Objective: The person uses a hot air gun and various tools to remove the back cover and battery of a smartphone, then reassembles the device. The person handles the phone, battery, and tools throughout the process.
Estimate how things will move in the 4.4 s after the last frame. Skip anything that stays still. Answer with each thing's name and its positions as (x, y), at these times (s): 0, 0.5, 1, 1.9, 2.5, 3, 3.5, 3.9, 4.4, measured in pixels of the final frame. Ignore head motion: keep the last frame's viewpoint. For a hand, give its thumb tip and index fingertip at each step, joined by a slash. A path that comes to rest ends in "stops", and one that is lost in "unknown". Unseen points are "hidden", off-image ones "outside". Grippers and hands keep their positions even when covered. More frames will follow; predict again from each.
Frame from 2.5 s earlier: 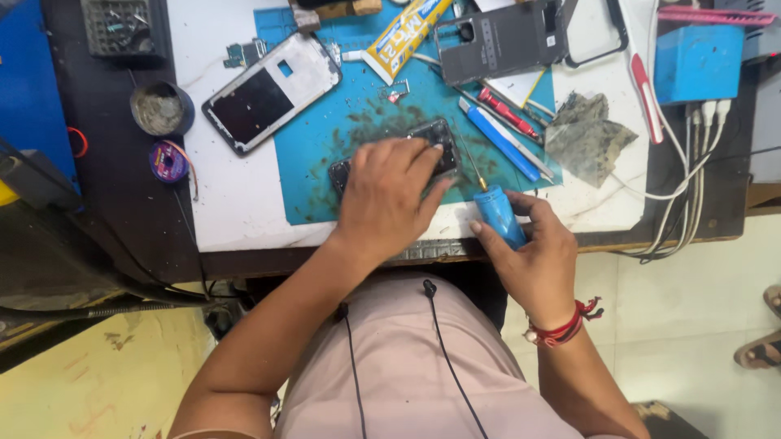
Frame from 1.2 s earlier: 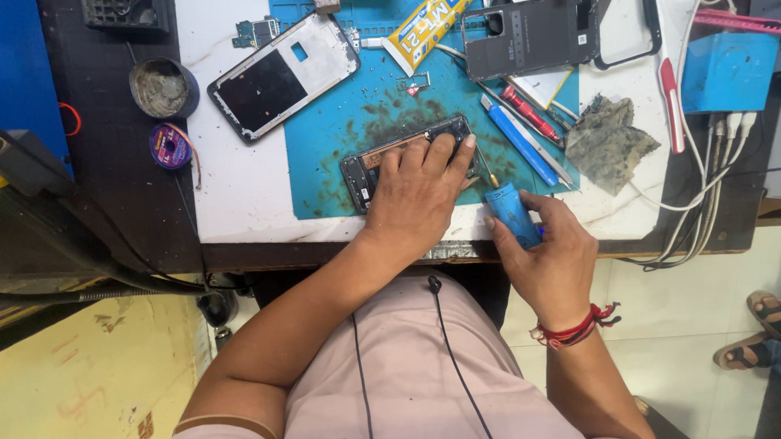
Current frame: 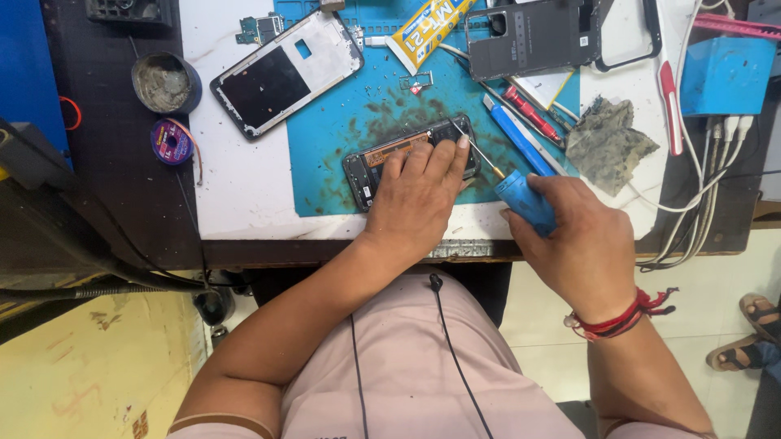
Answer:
blue rotary tool with metal rod: (526, 202) (500, 212) (488, 216) (463, 223) (441, 228) (423, 233) (432, 243) (449, 257) (445, 253)
left hand: (461, 187)/(463, 138) (433, 195)/(451, 163) (433, 198)/(421, 175) (400, 208)/(350, 150) (396, 216)/(340, 162) (391, 216)/(341, 161) (390, 220)/(333, 159) (389, 222)/(332, 156) (391, 223)/(333, 152)
right hand: (510, 215)/(533, 184) (484, 224)/(507, 194) (470, 227)/(495, 197) (450, 234)/(469, 201) (432, 241)/(449, 206) (416, 250)/(429, 216) (422, 260)/(436, 225) (440, 279)/(451, 241) (436, 268)/(447, 236)

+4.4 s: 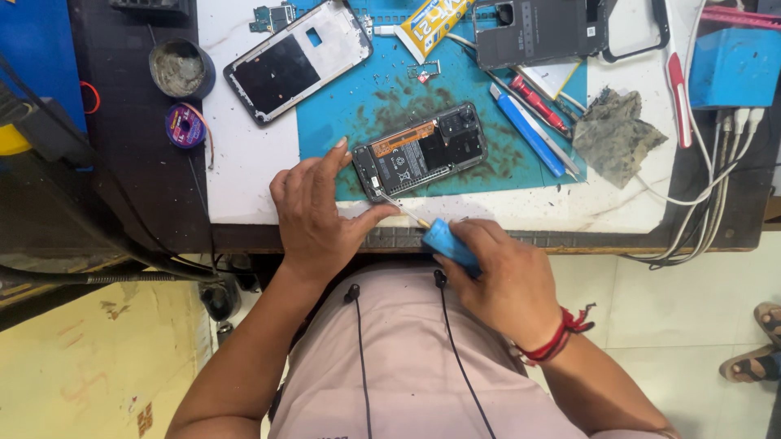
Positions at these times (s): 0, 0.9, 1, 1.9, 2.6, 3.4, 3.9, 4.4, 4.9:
opened black smartphone: (419, 152) (421, 153) (420, 152) (420, 153) (417, 145) (420, 140) (421, 141) (430, 141) (410, 159)
blue rotary tool with metal rod: (450, 245) (457, 235) (450, 232) (446, 233) (441, 248) (450, 248) (454, 248) (634, 141) (650, 147)
blue utility knife: (530, 134) (530, 134) (530, 134) (530, 134) (530, 134) (530, 134) (530, 134) (530, 134) (526, 100)
metal tweezers: (548, 139) (548, 139) (548, 139) (548, 139) (548, 139) (548, 139) (548, 139) (548, 139) (521, 110)
dirty grey rag: (616, 137) (616, 137) (616, 137) (616, 137) (616, 137) (616, 137) (616, 137) (599, 126) (608, 128)
left hand: (397, 215)/(342, 143) (401, 216)/(337, 142) (400, 215)/(338, 143) (398, 212)/(338, 143) (397, 220)/(357, 135) (407, 224)/(361, 136) (407, 220)/(363, 133) (411, 196)/(398, 139) (372, 135)/(376, 135)
right hand: (442, 260)/(453, 228) (446, 250)/(462, 217) (442, 249)/(456, 215) (440, 251)/(452, 218) (434, 264)/(447, 229) (441, 266)/(457, 232) (442, 268)/(459, 236) (612, 149)/(659, 129) (537, 132)/(537, 123)

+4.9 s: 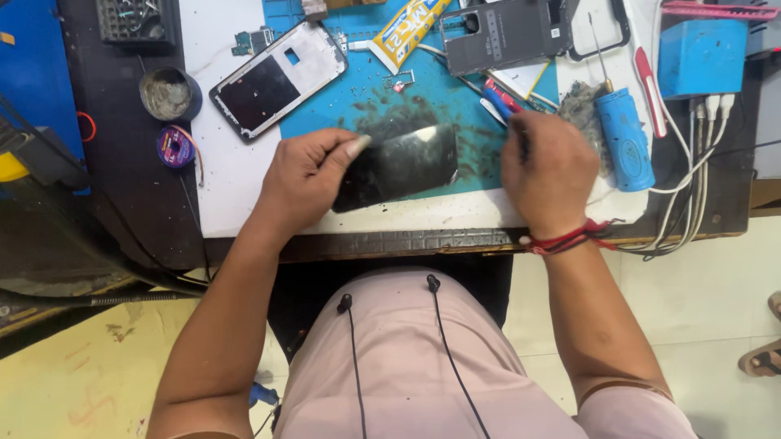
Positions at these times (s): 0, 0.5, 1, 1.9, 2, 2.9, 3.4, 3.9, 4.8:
opened black smartphone: (395, 167) (390, 170) (395, 170) (407, 182) (415, 190) (418, 193) (418, 190) stops
blue utility knife: (499, 102) (548, 184) (507, 180) (545, 190) (548, 205) (534, 240) (496, 252) (501, 248) (538, 192)
metal tweezers: (493, 112) (498, 149) stops
left hand: (357, 146)/(361, 146) (327, 126)/(326, 115) (413, 209)/(379, 123) (414, 209)/(398, 155) (416, 210)/(407, 166) (421, 205)/(405, 183) (422, 206)/(407, 177) (421, 200)/(409, 176) (421, 211)/(408, 179)
right hand: (516, 133)/(516, 124) (529, 179)/(531, 166) (476, 162)/(477, 145) (508, 182)/(501, 167) (513, 204)/(508, 187) (501, 226)/(510, 200) (468, 229)/(482, 220) (473, 221)/(485, 211) (503, 189)/(488, 189)

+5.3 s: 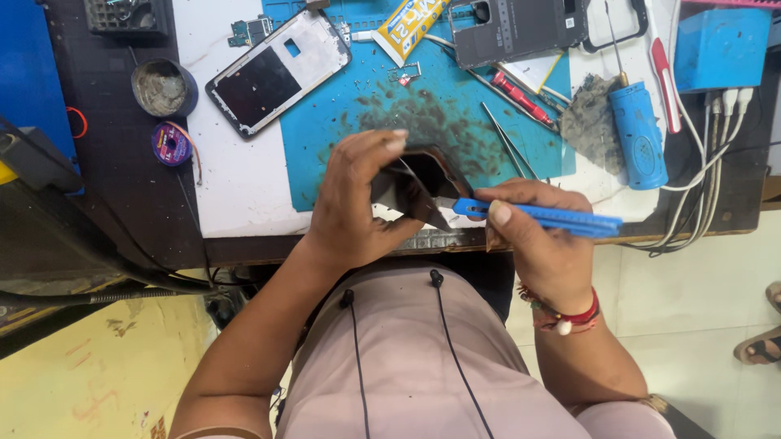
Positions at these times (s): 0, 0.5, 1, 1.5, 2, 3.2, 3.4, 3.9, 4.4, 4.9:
opened black smartphone: (421, 173) (420, 152) (379, 116) (378, 112) (361, 112) (381, 169) (399, 164) (408, 171) stops
blue utility knife: (538, 217) (518, 217) (473, 242) (460, 207) (430, 216) (436, 247) (446, 238) (478, 227) (574, 61) (588, 82)
red precision screwdriver: (524, 99) (524, 99) (524, 99) (524, 99) (524, 99) (524, 99) (524, 99) (524, 99) (524, 99) (548, 77)
detached phone screen panel: (409, 201) (391, 164) (352, 124) (343, 127) (313, 165) (323, 186) (337, 189) (304, 175) stops
thin metal pry tool: (493, 89) (493, 89) (493, 89) (493, 89) (493, 89) (493, 89) (493, 89) (493, 89) (493, 89) (508, 98)
left hand: (426, 210)/(397, 145) (427, 197)/(391, 101) (404, 152)/(347, 85) (395, 151)/(341, 87) (321, 137)/(314, 84) (360, 188)/(285, 120) (351, 199)/(255, 137) (403, 233)/(364, 162) (416, 218)/(399, 143) (411, 216)/(388, 163)
right hand: (495, 208)/(481, 192) (455, 194)/(456, 180) (435, 216)/(447, 203) (423, 190)/(423, 178) (394, 201)/(403, 184) (426, 214)/(425, 185) (440, 203)/(435, 181) (464, 195)/(462, 177) (560, 107)/(574, 92) (543, 96)/(546, 85)

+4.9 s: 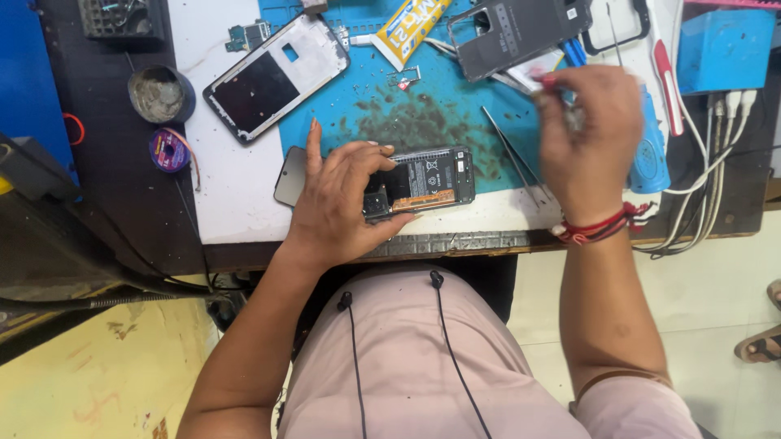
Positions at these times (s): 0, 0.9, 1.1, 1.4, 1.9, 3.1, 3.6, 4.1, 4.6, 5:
red precision screwdriver: (549, 80) (643, 153) (674, 153) (563, 160) (526, 149) (497, 139) (495, 137) (518, 146) (515, 141) (476, 155)
yellow glue tube: (409, 28) (409, 28) (401, 14) (396, 24) stops
thin metal pry tool: (510, 101) (533, 115) (517, 107) (487, 92) stops
left hand: (411, 219)/(387, 166) (507, 111)/(522, 98) (504, 124)/(536, 76) (483, 201)/(459, 199) (426, 220)/(410, 155) (429, 218)/(410, 152) (430, 218)/(411, 152) (434, 210)/(421, 168) (434, 202)/(425, 193) (436, 201)/(425, 191)
right hand: (543, 98)/(547, 87) (629, 140)/(712, 146) (661, 147)/(754, 156) (565, 160)/(629, 142) (514, 156)/(565, 133) (513, 140)/(516, 120) (515, 143)/(523, 114) (524, 154)/(574, 121) (518, 148)/(555, 124) (485, 160)/(496, 147)

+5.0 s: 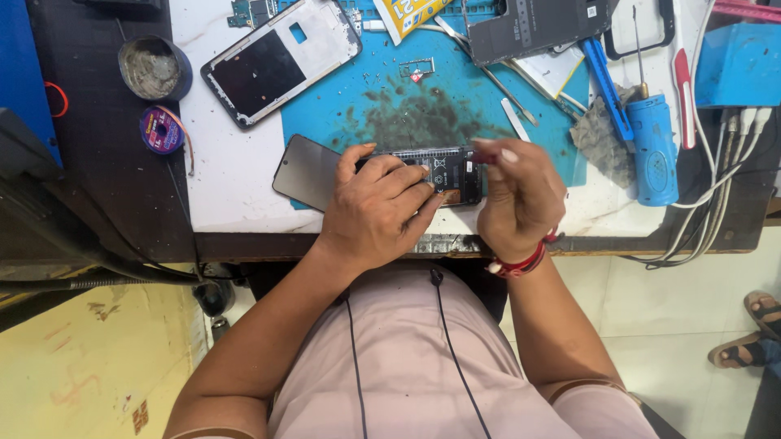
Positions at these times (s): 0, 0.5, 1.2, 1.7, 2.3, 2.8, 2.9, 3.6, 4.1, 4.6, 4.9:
red precision screwdriver: (488, 156) (494, 144) (494, 145) (521, 169) (531, 164) (500, 162) (498, 164) (509, 158) (506, 178) (527, 176) (525, 179)
right hand: (493, 160)/(508, 148) (512, 150)/(521, 126) (507, 145)/(521, 117) (526, 175)/(572, 154) (527, 171)/(571, 155) (504, 173)/(521, 152) (501, 166)/(520, 149) (525, 167)/(543, 142) (529, 181)/(555, 161) (542, 187)/(575, 166) (533, 185)/(565, 169)

